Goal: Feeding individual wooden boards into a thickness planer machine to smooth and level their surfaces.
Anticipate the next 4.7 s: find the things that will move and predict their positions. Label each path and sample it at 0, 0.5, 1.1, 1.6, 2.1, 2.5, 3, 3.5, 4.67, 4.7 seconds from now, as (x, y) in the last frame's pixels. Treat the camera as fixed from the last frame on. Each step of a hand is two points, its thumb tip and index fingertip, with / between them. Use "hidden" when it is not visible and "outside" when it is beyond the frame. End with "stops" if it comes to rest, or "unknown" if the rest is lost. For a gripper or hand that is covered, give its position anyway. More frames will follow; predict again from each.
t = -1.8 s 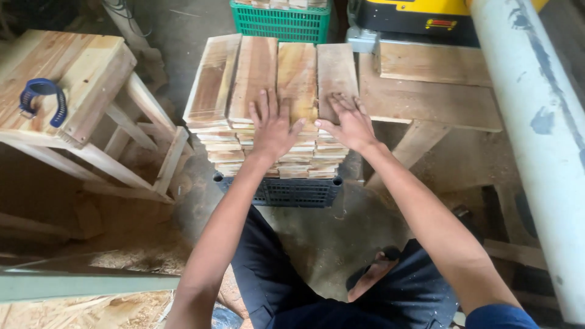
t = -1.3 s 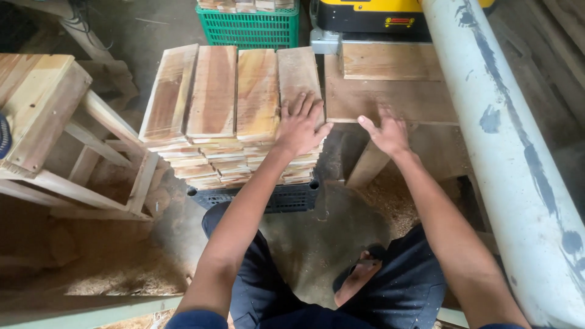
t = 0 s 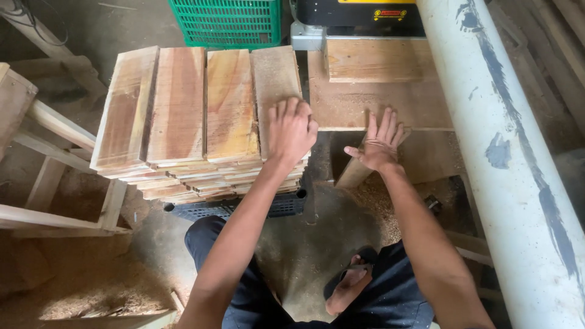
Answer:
dark reddish-brown board: hidden (376, 35) (376, 35) (381, 43) (378, 47) (377, 56) (367, 76) (264, 79) (226, 92) (227, 94)
right hand: (344, 149)/(373, 110) (345, 149)/(373, 111) (351, 139)/(374, 111) (377, 88)/(415, 45) (370, 82)/(390, 46) (372, 93)/(387, 61) (363, 123)/(377, 96) (275, 127)/(278, 96) (239, 148)/(236, 123) (237, 149)/(237, 123)

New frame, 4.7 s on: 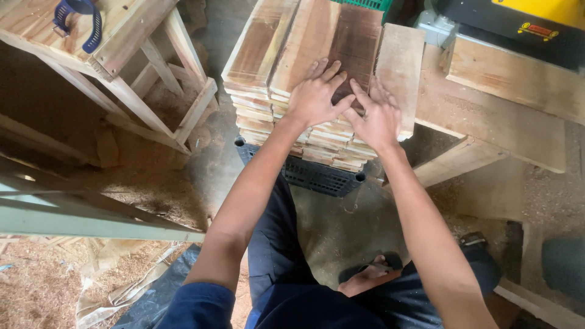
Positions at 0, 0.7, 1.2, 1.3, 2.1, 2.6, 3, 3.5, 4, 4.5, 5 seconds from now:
golden-brown board: hidden hidden hidden hidden hidden (524, 50) (523, 53) (520, 58) (511, 67) (488, 78) (428, 61)
left hand: (355, 100)/(345, 74) (359, 113)/(349, 74) (383, 115)/(379, 93) (382, 114)/(380, 93) (447, 123)/(452, 94) (516, 75)/(489, 53) (528, 71)/(509, 36) (522, 90)/(509, 53) (501, 103)/(498, 69) (485, 121)/(471, 97) (430, 112)/(420, 84)
right hand: (343, 105)/(352, 81) (343, 127)/(372, 86) (370, 130)/(385, 101) (371, 130)/(387, 100) (456, 120)/(491, 104) (503, 74)/(558, 67) (494, 69)/(560, 45) (510, 81)/(532, 54) (495, 99)/(514, 77) (464, 128)/(483, 110) (419, 112)/(426, 93)

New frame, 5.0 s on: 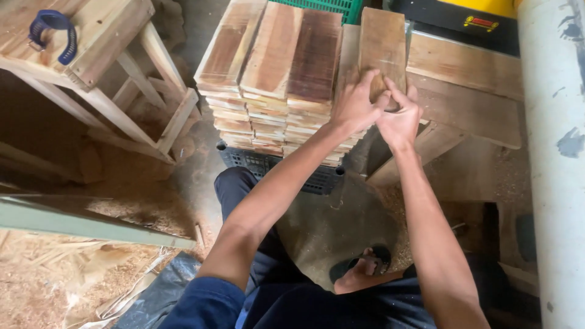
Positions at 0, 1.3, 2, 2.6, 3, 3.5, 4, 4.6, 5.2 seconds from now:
golden-brown board: (383, 50) (360, 64) stops
plain cream-white board: hidden hidden hidden (472, 41) (472, 41) (472, 41) (471, 41) (466, 47) (456, 64)
left hand: (390, 95)/(379, 72) (358, 104)/(348, 78) (357, 104)/(349, 78) (357, 103)/(348, 77) (366, 97)/(348, 78) (454, 79)/(441, 57) (469, 68)/(448, 40) (460, 95)/(460, 52) (449, 121)/(446, 76)
right hand: (380, 97)/(384, 78) (344, 113)/(359, 89) (343, 113)/(359, 87) (342, 115)/(360, 88) (378, 105)/(395, 86) (450, 74)/(494, 70) (452, 73)/(498, 44) (443, 80)/(472, 53) (424, 112)/(457, 84)

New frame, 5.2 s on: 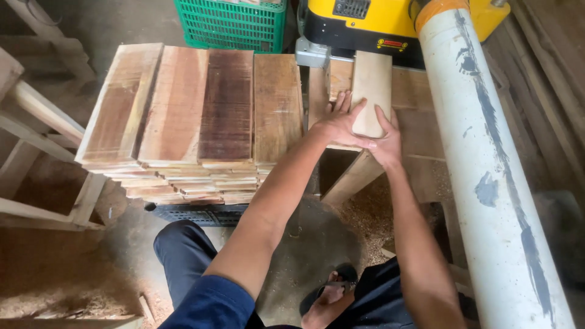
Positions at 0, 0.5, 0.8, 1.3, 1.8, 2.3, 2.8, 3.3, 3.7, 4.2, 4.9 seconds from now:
plain cream-white board: (372, 90) (348, 88) (237, 70) (121, 87) (123, 88) (124, 91) (117, 97) stops
streaked pale board with brown patch: hidden hidden hidden hidden hidden (377, 70) (377, 70) (379, 80) (378, 80) (376, 93) (298, 93)
left hand: (376, 148)/(366, 101) (350, 116)/(325, 93) (241, 101)/(222, 79) (122, 105)/(113, 96) (119, 102)/(114, 97) (121, 108)/(110, 100) (327, 117)/(317, 97) (382, 106)/(362, 68) (378, 121)/(371, 77) (354, 150)/(364, 99) (297, 165)/(285, 107)
right hand: (353, 139)/(378, 107) (334, 143)/(358, 114) (239, 131)/(257, 96) (116, 149)/(123, 99) (116, 151)/(117, 116) (132, 151)/(133, 109) (350, 105)/(378, 89) (364, 112)/(406, 73) (361, 116)/(388, 78) (351, 141)/(383, 103) (280, 166)/(308, 111)

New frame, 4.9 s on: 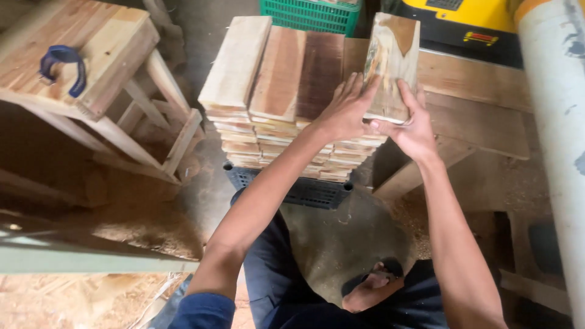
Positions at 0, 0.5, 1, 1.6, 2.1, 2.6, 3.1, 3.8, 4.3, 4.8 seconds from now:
streaked pale board with brown patch: (391, 67) (281, 66) (279, 66) (282, 65) (276, 68) stops
left hand: (379, 131)/(378, 78) (274, 120)/(272, 60) (274, 119)/(254, 67) (272, 115)/(271, 84) (398, 126)/(391, 110) (448, 91)/(430, 70) (460, 77)/(442, 59) (464, 76)/(447, 69) stops
right hand: (368, 126)/(400, 81) (268, 121)/(283, 83) (270, 116)/(277, 83) (286, 133)/(287, 95) (435, 99)/(457, 93) (455, 78)/(480, 75) (452, 65)/(502, 46) (455, 61)/(504, 43) stops

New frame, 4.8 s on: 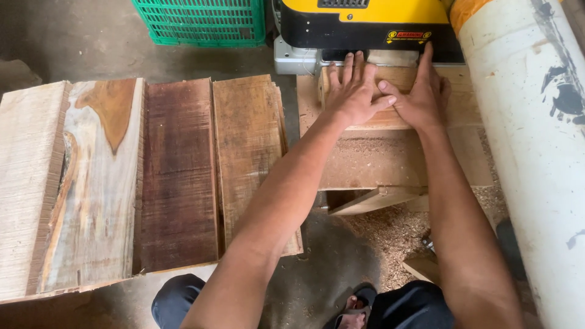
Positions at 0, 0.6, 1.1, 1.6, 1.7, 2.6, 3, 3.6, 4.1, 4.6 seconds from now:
pale beige board with grey centre: (392, 58) (399, 67) (396, 77) (396, 91) (398, 93) (370, 168) (207, 204) (128, 219) (139, 214) (152, 199)
left hand: (396, 98)/(374, 77) (402, 96)/(370, 52) (397, 125)/(381, 61) (386, 148)/(381, 88) (382, 152)/(380, 92) (341, 205)/(356, 167) (241, 259)/(211, 204) (183, 257)/(156, 209) (199, 242)/(164, 196) (197, 237)/(167, 200)
right hand: (380, 83)/(432, 42) (382, 79)/(428, 50) (374, 108)/(407, 60) (366, 128)/(401, 81) (363, 132)/(400, 85) (348, 224)/(383, 179) (226, 250)/(251, 191) (157, 279)/(168, 214) (174, 315)/(177, 228) (195, 274)/(195, 218)

